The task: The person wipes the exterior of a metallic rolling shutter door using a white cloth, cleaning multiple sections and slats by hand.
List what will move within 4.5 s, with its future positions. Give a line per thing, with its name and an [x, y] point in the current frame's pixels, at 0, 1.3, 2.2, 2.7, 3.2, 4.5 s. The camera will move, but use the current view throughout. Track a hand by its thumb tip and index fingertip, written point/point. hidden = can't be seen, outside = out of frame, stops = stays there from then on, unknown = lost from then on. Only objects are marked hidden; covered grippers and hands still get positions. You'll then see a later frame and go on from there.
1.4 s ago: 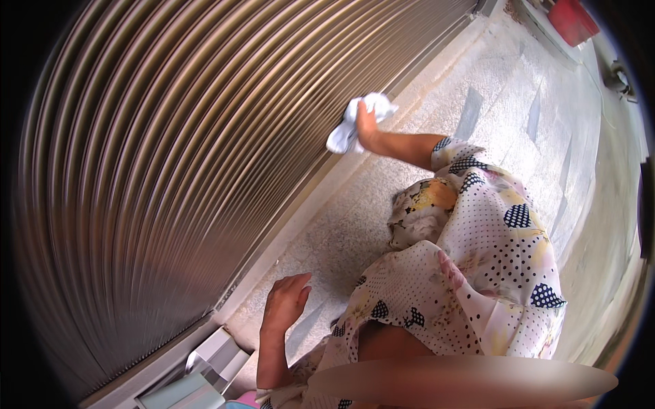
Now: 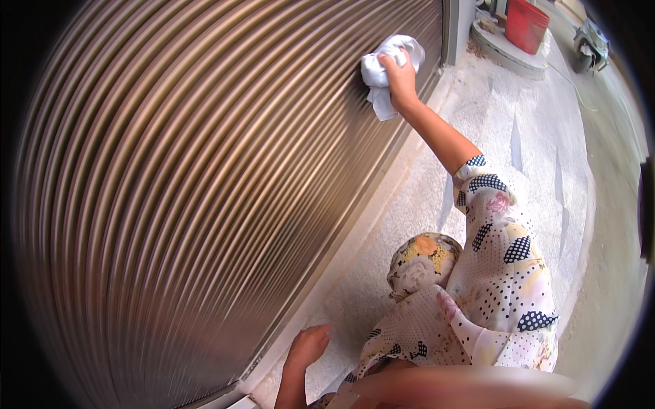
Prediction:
white cloth: [389, 70] [204, 232] [316, 274] [315, 287] [241, 297] [312, 146]
left hand: [327, 337]/[328, 326] [350, 292]/[352, 282] [297, 268]/[318, 237] [297, 273]/[306, 257] [230, 304]/[232, 281] [293, 200]/[271, 174]
right hand: [381, 54]/[384, 50] [246, 260]/[223, 265] [325, 266]/[299, 270] [338, 276]/[305, 265] [272, 317]/[224, 257] [322, 113]/[322, 66]

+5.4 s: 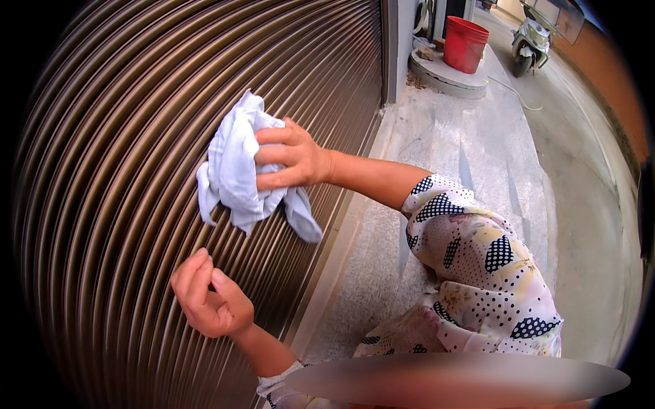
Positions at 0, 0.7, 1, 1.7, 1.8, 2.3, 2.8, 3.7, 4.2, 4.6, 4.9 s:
white cloth: [244, 164] [195, 96] [138, 217] outside outside hidden outside [43, 302] hidden hidden [156, 93]
left hand: [209, 270]/[202, 260] [243, 298]/[242, 287] [228, 317]/[220, 305] [214, 301]/[209, 286] [217, 294]/[213, 278] [221, 297]/[221, 285] [229, 309]/[226, 297] [274, 214]/[271, 210] [260, 241]/[261, 231] [275, 232]/[270, 218] [261, 204]/[256, 147]
right hand: [263, 175]/[256, 182] [213, 136]/[200, 95] [180, 253]/[170, 234] outside outside unknown

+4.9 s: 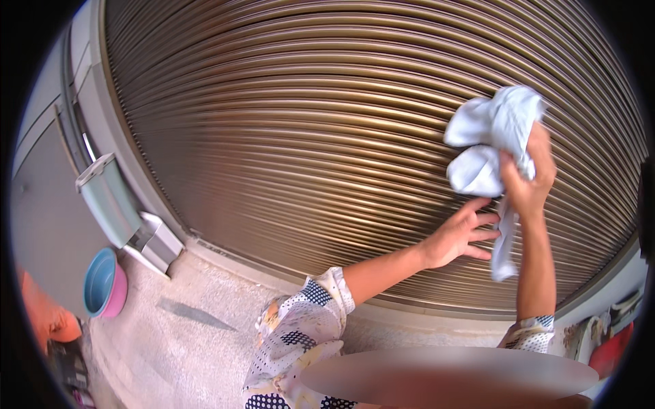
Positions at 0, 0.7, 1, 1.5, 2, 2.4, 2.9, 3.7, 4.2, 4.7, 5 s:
white cloth: [498, 138] [558, 158] [519, 72] [223, 13] [132, 112] outside [604, 103] [468, 70] [555, 170] [452, 172] [544, 178]
left hand: [471, 216]/[491, 206] [558, 230]/[569, 238] [534, 113]/[552, 116] outside [140, 101]/[133, 102] outside [614, 140]/[630, 143] [459, 89]/[489, 73] [565, 163]/[579, 171] [466, 166]/[464, 149] [548, 204]/[554, 199]
right hand: [512, 151]/[519, 127] [522, 235]/[532, 223] [510, 226]/[515, 212] [512, 236]/[511, 223] [517, 248]/[521, 235] [495, 238]/[497, 224] [479, 224]/[483, 221] [535, 219]/[536, 212] [535, 215]/[535, 209] [538, 217]/[537, 209] [553, 227]/[554, 219]

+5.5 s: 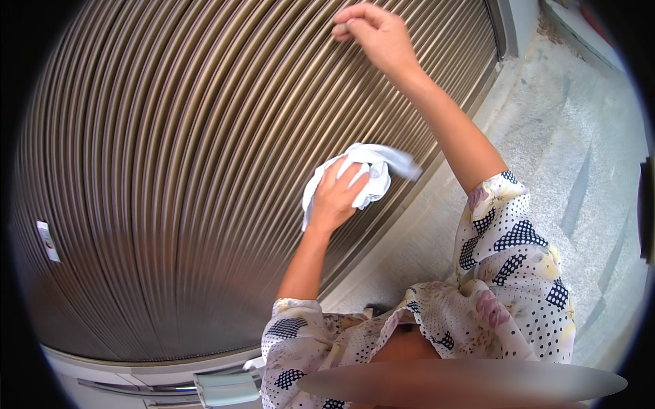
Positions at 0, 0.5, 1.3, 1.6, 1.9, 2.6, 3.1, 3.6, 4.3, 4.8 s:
white cloth: [356, 179] [303, 151] [277, 148] [319, 110] [336, 90] [333, 117] [297, 167] [308, 205] [368, 83] [392, 94]
left hand: [354, 186]/[362, 171] [331, 155]/[295, 140] [316, 186]/[283, 162] [336, 168]/[322, 141] [352, 164]/[338, 136] [277, 178]/[270, 165] [205, 250]/[186, 255] [313, 226]/[294, 206] [367, 98]/[361, 60] [395, 97]/[393, 78]
right hand: [341, 22]/[333, 16] [303, 180]/[290, 135] [296, 192]/[273, 152] [328, 143]/[321, 132] [337, 110]/[331, 92] [338, 40]/[329, 41] outside [332, 212]/[303, 198] [367, 48]/[373, 22] [427, 42]/[429, 43]

